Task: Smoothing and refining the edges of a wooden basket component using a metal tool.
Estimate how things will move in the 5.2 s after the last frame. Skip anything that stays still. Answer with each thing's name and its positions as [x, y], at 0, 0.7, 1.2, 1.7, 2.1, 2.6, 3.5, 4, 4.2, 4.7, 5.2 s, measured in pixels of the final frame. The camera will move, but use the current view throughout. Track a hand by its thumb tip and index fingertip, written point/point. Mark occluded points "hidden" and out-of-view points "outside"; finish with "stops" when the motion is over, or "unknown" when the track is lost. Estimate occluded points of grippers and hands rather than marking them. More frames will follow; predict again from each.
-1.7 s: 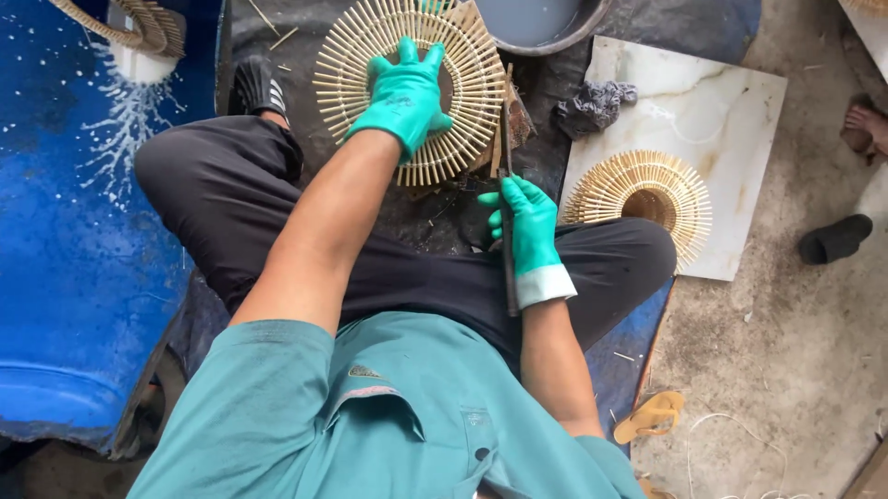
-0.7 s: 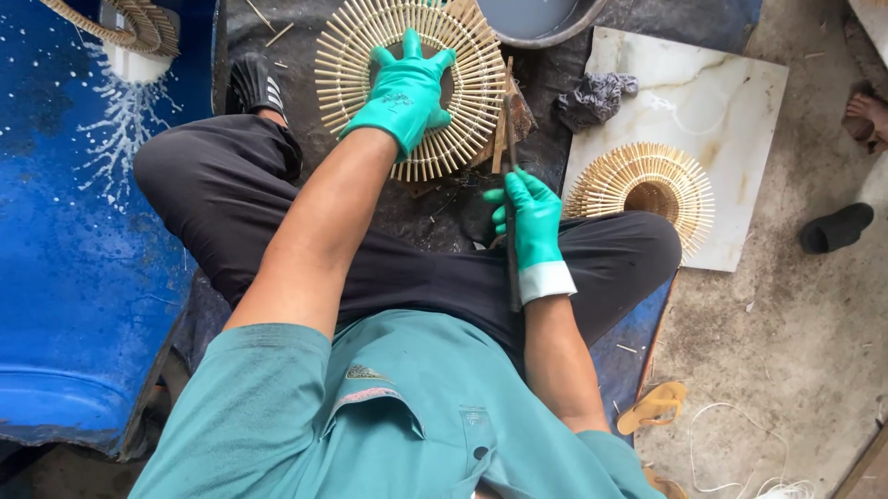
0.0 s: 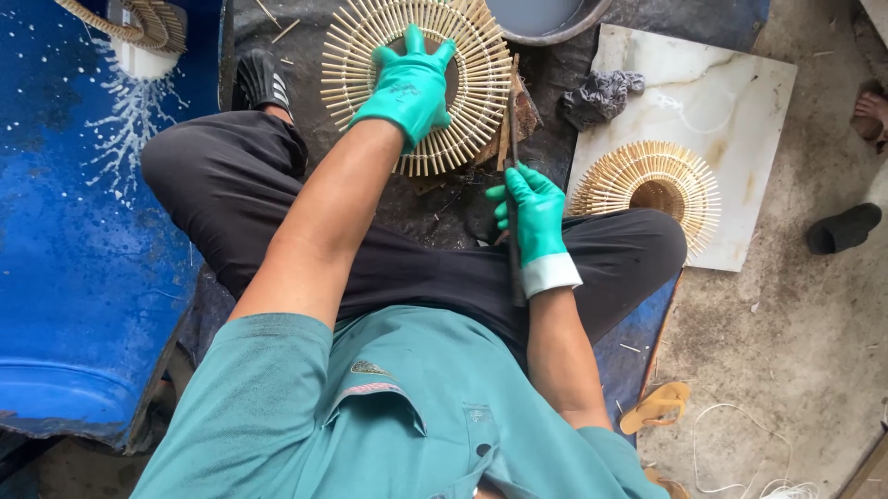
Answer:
round bamboo spoke ring: [415, 79] [417, 71] [417, 70] [417, 70] [417, 67] [418, 63] [430, 65] stops
left hand: [443, 126]/[452, 38] [442, 119]/[460, 45] [448, 112]/[453, 38] [438, 119]/[458, 44] [440, 116]/[451, 29] [447, 104]/[461, 43] [453, 111]/[459, 23] [455, 112]/[467, 38] [453, 111]/[469, 38] [456, 113]/[472, 39] [447, 116]/[467, 24]

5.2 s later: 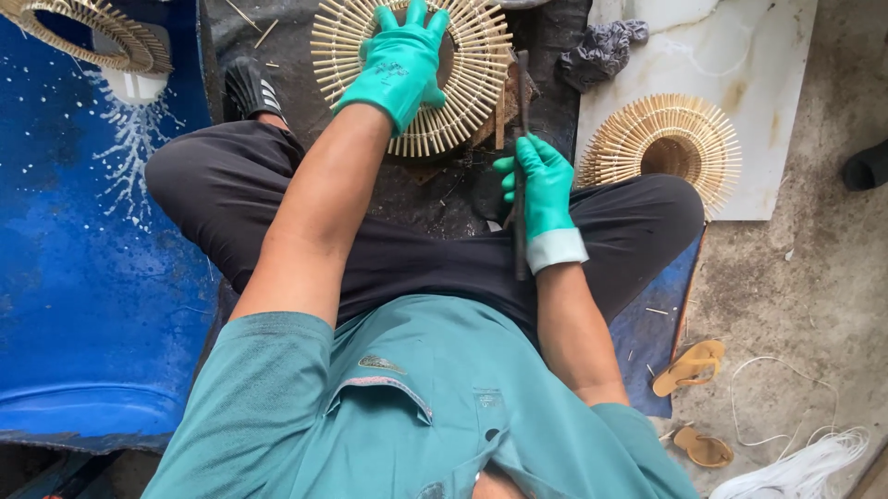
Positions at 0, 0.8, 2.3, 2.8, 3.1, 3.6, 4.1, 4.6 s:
left hand: [432, 106]/[441, 10] [435, 112]/[445, 16] [423, 115]/[436, 19] [416, 118]/[442, 37] [419, 105]/[427, 13] [409, 103]/[434, 29] [407, 97]/[432, 33] [414, 104]/[428, 36]

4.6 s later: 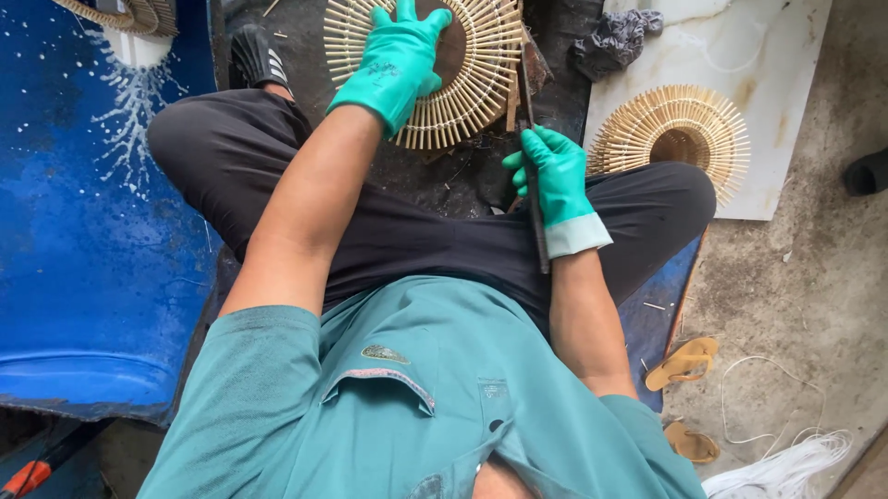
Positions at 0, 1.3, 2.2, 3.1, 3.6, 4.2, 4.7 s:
left hand: [428, 87]/[446, 16] [418, 76]/[432, 5] [419, 75]/[427, 6] [435, 63]/[420, 6] [429, 64]/[423, 2] [422, 64]/[404, 21] [424, 69]/[404, 42]

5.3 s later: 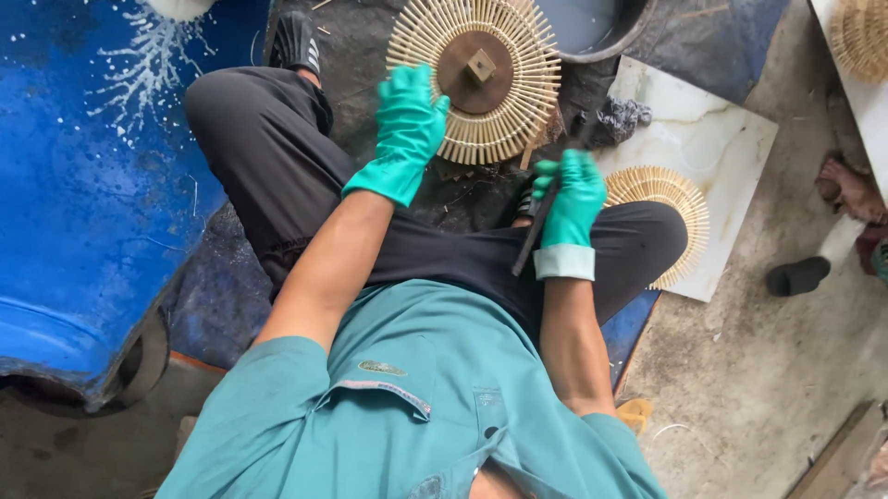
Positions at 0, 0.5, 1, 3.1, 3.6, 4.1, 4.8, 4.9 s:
round bamboo spoke ring: [473, 75] [497, 77] [505, 67] [659, 258] stops
long dark metal file: [551, 194] [604, 46] hidden [645, 75] [634, 137] [625, 191] [620, 243] [617, 259]
round bamboo spoke ring: hidden hidden hidden hidden outside [662, 129] [744, 160] [748, 182]
left hand: [448, 100]/[430, 83] [425, 94]/[423, 83] [477, 89]/[481, 76] outside outside [486, 101]/[494, 79] [504, 92]/[499, 61] [516, 103]/[514, 74]
right hand: [564, 149]/[559, 147] [561, 51]/[578, 34] unknown

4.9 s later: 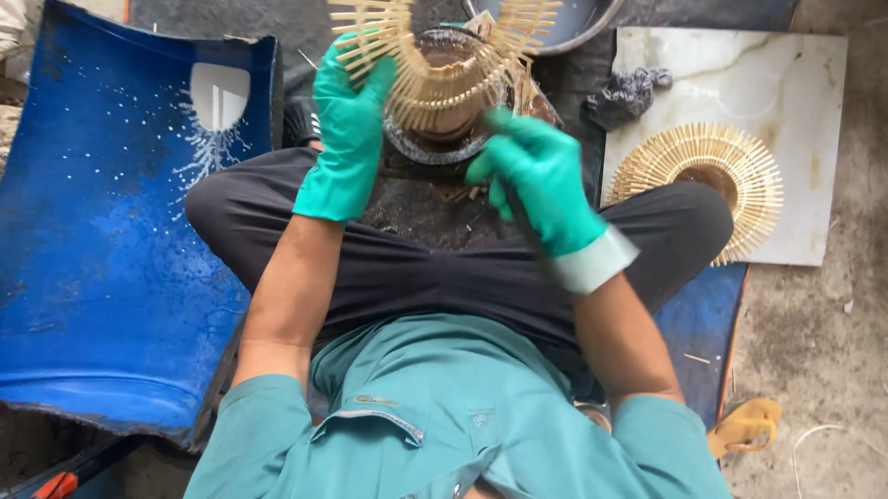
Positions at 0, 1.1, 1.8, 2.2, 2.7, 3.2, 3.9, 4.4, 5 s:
long dark metal file: [516, 180] [514, 176] [512, 161] [497, 177] [495, 166] [510, 183] [514, 174] [516, 173] [490, 175]
round bamboo spoke ring: [444, 19] [461, 33] [426, 44] [443, 51] [441, 49] [424, 54] [413, 52] [423, 58] [439, 60]
left hand: [387, 64]/[372, 38] [395, 62]/[390, 37] [384, 66]/[368, 42] [386, 72]/[372, 49] [399, 83]/[380, 50] [383, 78]/[369, 54] [373, 67]/[356, 49] [374, 73]/[358, 50] [385, 70]/[375, 48]
right hand: [493, 151]/[484, 118] [500, 154]/[488, 134] [505, 132]/[498, 109] [484, 165]/[471, 141] [490, 147]/[470, 128] [493, 145]/[482, 123] [509, 134]/[502, 111] [507, 134]/[499, 112] [478, 161]/[465, 142]

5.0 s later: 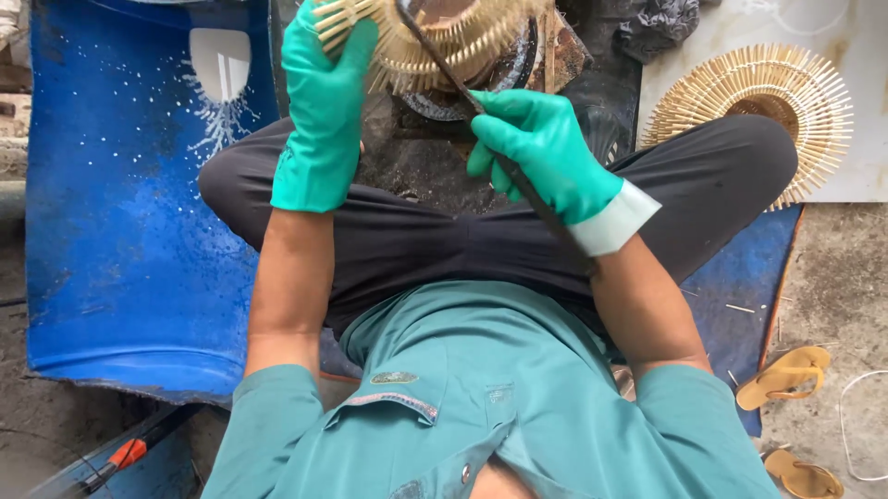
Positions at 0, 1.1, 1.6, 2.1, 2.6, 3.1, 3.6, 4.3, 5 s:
long dark metal file: [495, 139] [495, 144] [508, 159] [509, 140] [523, 140] [511, 143] [524, 161] [495, 144] [518, 146]
round bamboo spoke ring: [430, 8] [432, 13] [426, 18] [429, 21] [404, 18] [408, 21] [417, 17] [430, 13] [410, 5]
left hand: [371, 27]/[357, 3] [377, 44]/[356, 13] [365, 40]/[343, 18] [392, 43]/[370, 8] [358, 39]/[342, 21] stops
right hand: [478, 124]/[466, 102] [481, 131]/[466, 106] [489, 134]/[473, 109] [496, 105]/[476, 92] [515, 90]/[501, 70] [497, 107]/[485, 85] [508, 108]/[495, 83] [482, 129]/[468, 108] [508, 94]/[499, 70]

